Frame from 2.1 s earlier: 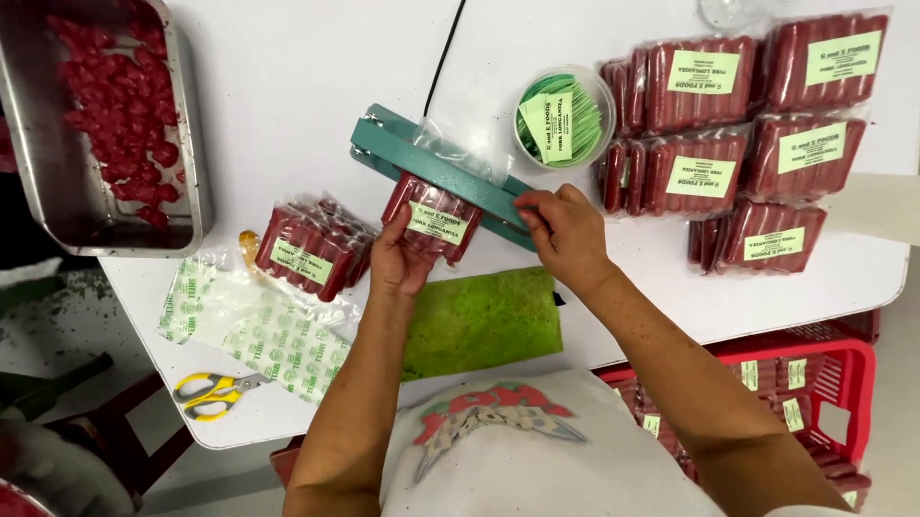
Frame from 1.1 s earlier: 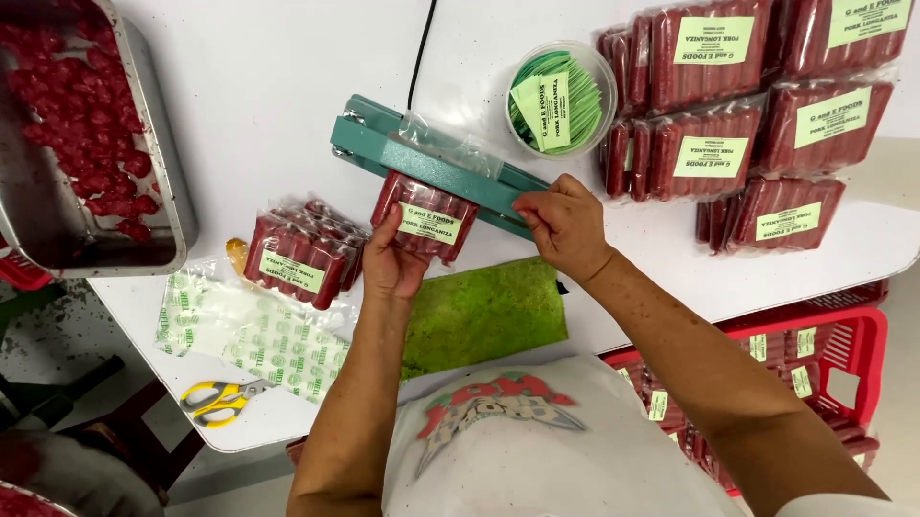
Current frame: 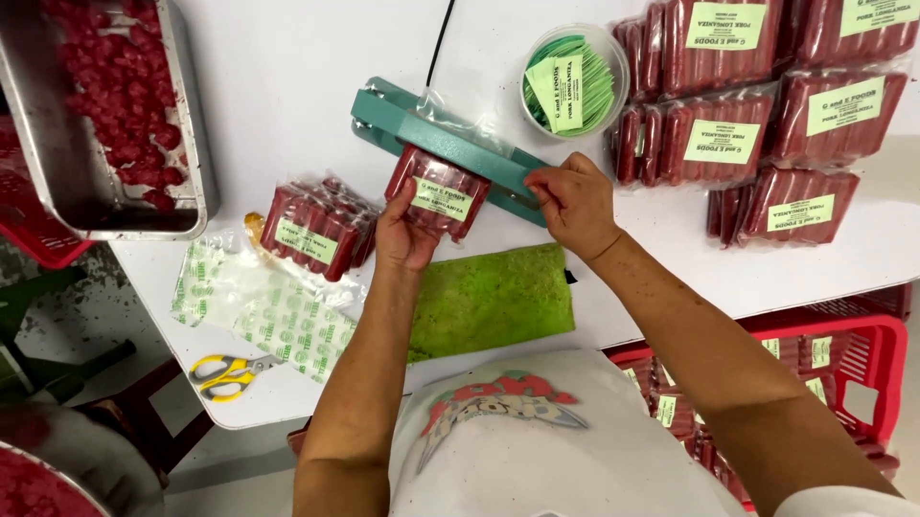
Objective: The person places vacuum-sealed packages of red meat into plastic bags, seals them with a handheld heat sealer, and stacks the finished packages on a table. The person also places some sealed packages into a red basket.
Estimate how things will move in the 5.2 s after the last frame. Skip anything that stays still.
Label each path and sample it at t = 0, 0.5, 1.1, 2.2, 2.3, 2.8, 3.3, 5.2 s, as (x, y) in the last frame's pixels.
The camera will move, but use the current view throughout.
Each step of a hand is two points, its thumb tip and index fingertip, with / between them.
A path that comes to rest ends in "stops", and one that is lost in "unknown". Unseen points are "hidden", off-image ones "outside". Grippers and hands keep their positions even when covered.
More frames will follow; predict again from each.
teal heat sealer: (453, 149) (455, 155) (470, 157) stops
labelled pack of red sausages: (438, 192) (437, 205) (386, 357) (314, 267) (313, 278) hidden hidden hidden
stack of red sausage packs: (319, 228) (319, 228) (319, 228) (313, 235) (316, 243) (363, 379) (337, 416) (687, 499)
left hand: (410, 178)/(422, 179) (416, 202)/(417, 194) (368, 356)/(364, 325) (280, 244)/(306, 231) (282, 257)/(309, 239) (228, 456)/(230, 376) outside/(193, 486) outside
right hand: (533, 181)/(528, 181) (527, 194)/(529, 177) (402, 357)/(392, 308) (278, 245)/(323, 192) (295, 258)/(325, 204) (410, 385)/(432, 326) (392, 407)/(403, 349) outside/(714, 496)

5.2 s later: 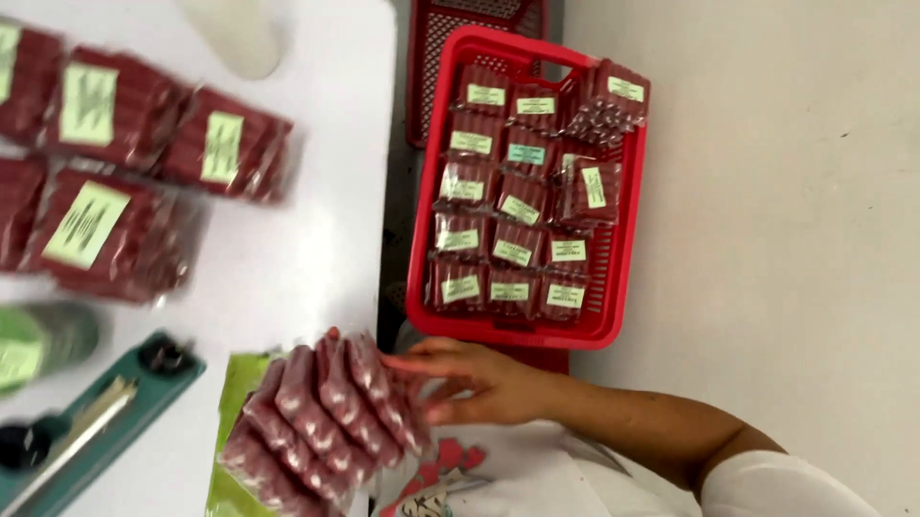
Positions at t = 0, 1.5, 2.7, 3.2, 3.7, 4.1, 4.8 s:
stack of red sausage packs: (328, 424) (550, 161) (615, 143) (613, 140) (612, 143) (609, 147) (604, 143)
left hand: (374, 352)/(330, 338) (503, 163)/(542, 157) (615, 145)/(590, 115) (620, 130)/(567, 124) (565, 117)/(555, 133) (564, 117)/(556, 138) (556, 171)/(536, 170)
right hand: (433, 408)/(394, 356) (588, 244)/(589, 212) (640, 148)/(612, 154) (647, 141)/(605, 150) (643, 144)/(603, 151) (640, 153)/(601, 164) (629, 138)/(601, 165)

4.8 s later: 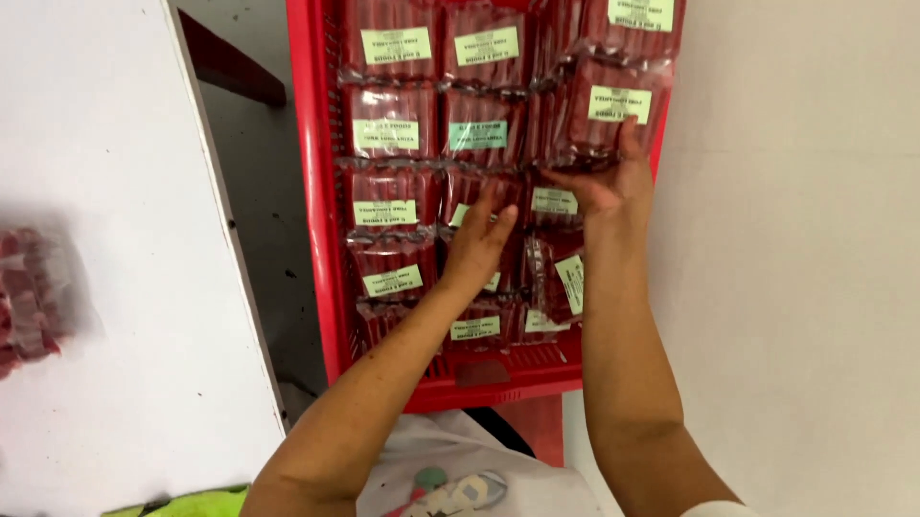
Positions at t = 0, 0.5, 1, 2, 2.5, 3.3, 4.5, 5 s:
stack of red sausage packs: (604, 115) (597, 132) stops
left hand: (520, 209)/(495, 182) (446, 356)/(437, 323) outside outside outside outside outside outside
right hand: (644, 117)/(599, 140) (646, 250)/(638, 222) outside outside outside outside outside outside

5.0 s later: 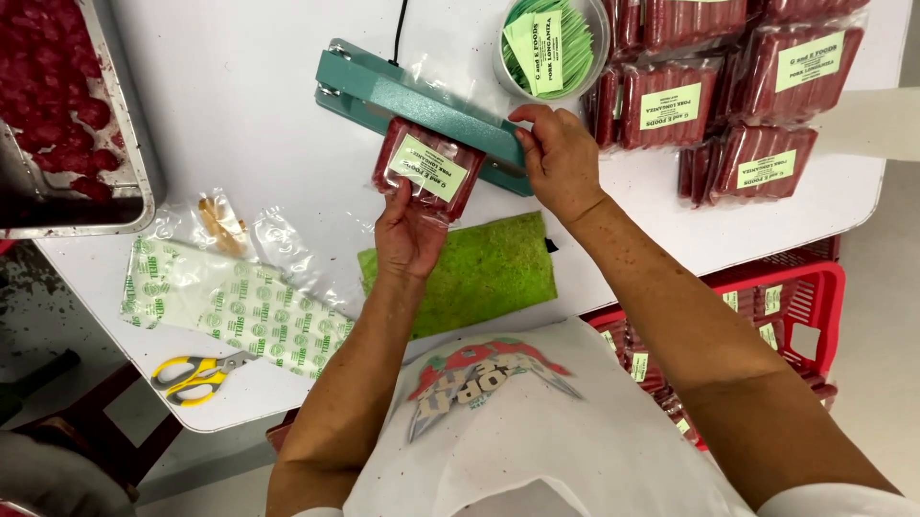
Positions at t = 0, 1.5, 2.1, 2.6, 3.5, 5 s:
teal heat sealer: (428, 115) (427, 114) (437, 122) (443, 128) (443, 128) (428, 123)
labelled pack of red sausages: (427, 169) (427, 169) (422, 200) (420, 269) (287, 152) (287, 152)
labelled pack of red sausages: (765, 164) (765, 164) (765, 164) (765, 164) (764, 192) (426, 167)
left hand: (404, 181)/(405, 165) (404, 181)/(408, 163) (405, 220)/(404, 185) (397, 273)/(407, 248) (492, 283)/(494, 255) (402, 168)/(396, 155)
right hand: (520, 128)/(518, 120) (522, 128)/(517, 120) (514, 159)/(526, 95) (452, 310)/(451, 252) (772, 196)/(806, 185) (520, 143)/(520, 136)

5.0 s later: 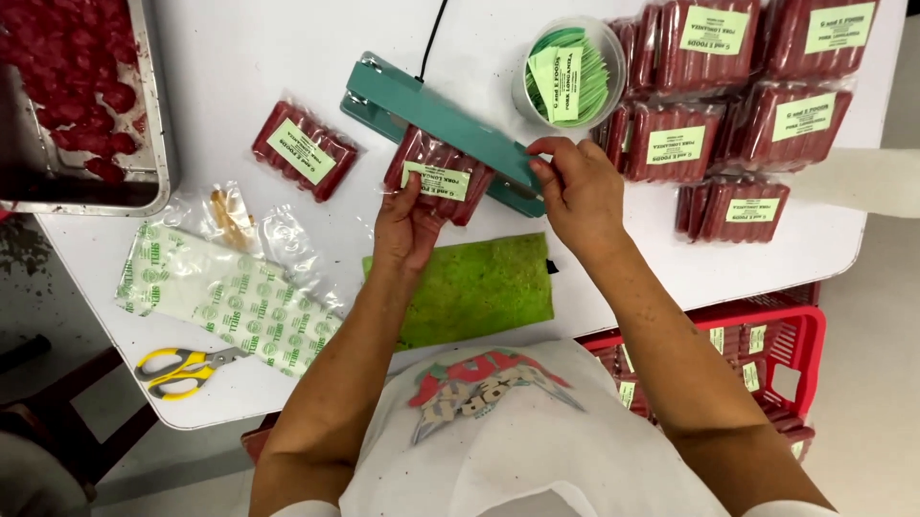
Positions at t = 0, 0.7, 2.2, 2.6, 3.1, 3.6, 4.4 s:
labelled pack of red sausages: (438, 175) (437, 173) (435, 173) (428, 203) (377, 267) (290, 146) (290, 141)
labelled pack of red sausages: (747, 210) (747, 210) (747, 210) (747, 210) (747, 210) (747, 210) (661, 289)
left hand: (417, 173)/(412, 160) (416, 174)/(417, 161) (415, 174)/(414, 159) (403, 205)/(402, 188) (333, 248)/(354, 232) (265, 127)/(243, 139) (560, 326)/(568, 297)
right hand: (536, 158)/(536, 151) (539, 159)/(527, 155) (538, 159)/(526, 157) (527, 176)/(527, 141) (423, 313)/(420, 252) (723, 251)/(733, 235) (674, 300)/(700, 285)

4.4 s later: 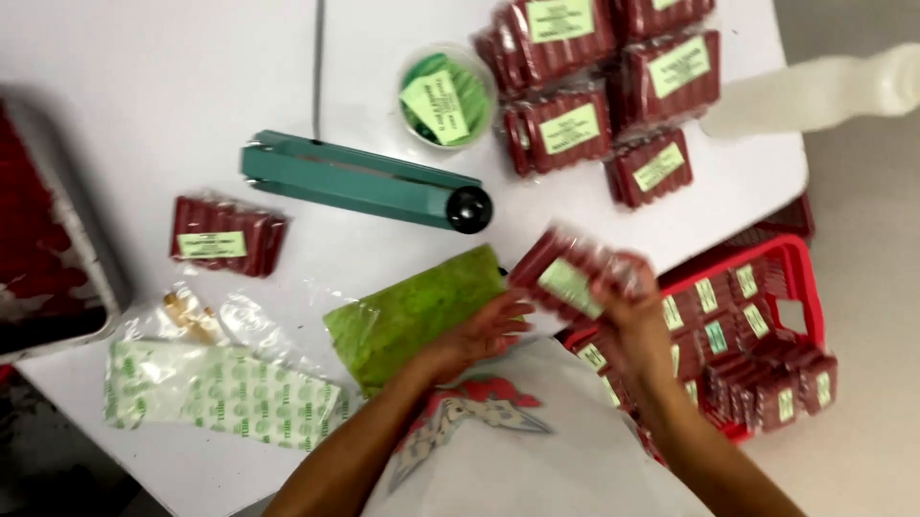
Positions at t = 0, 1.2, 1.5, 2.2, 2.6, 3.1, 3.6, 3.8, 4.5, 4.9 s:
teal heat sealer: (364, 181) (350, 183) (352, 181) (354, 178) (354, 179) (353, 178) (355, 179) (355, 180) (344, 181) (370, 183)
labelled pack of red sausages: (575, 279) (358, 221) (352, 226) (352, 222) (350, 223) (350, 224) (351, 226) (351, 225) (353, 273) (322, 331)
left hand: (500, 338)/(509, 306) (325, 224)/(325, 215) (321, 227)/(317, 223) (322, 227)/(319, 223) (321, 227)/(319, 221) (321, 228)/(319, 223) (319, 229)/(318, 223) (318, 229)/(319, 224) (325, 287)/(325, 241) (278, 319)/(301, 301)
right hand: (580, 288)/(605, 265) (410, 192)/(411, 190) (415, 187)/(419, 192) (419, 184)/(425, 191) (421, 186)/(426, 193) (422, 187)/(427, 193) (423, 188)/(429, 193) (422, 189)/(428, 193) (393, 242)/(367, 214) (353, 352)/(329, 296)

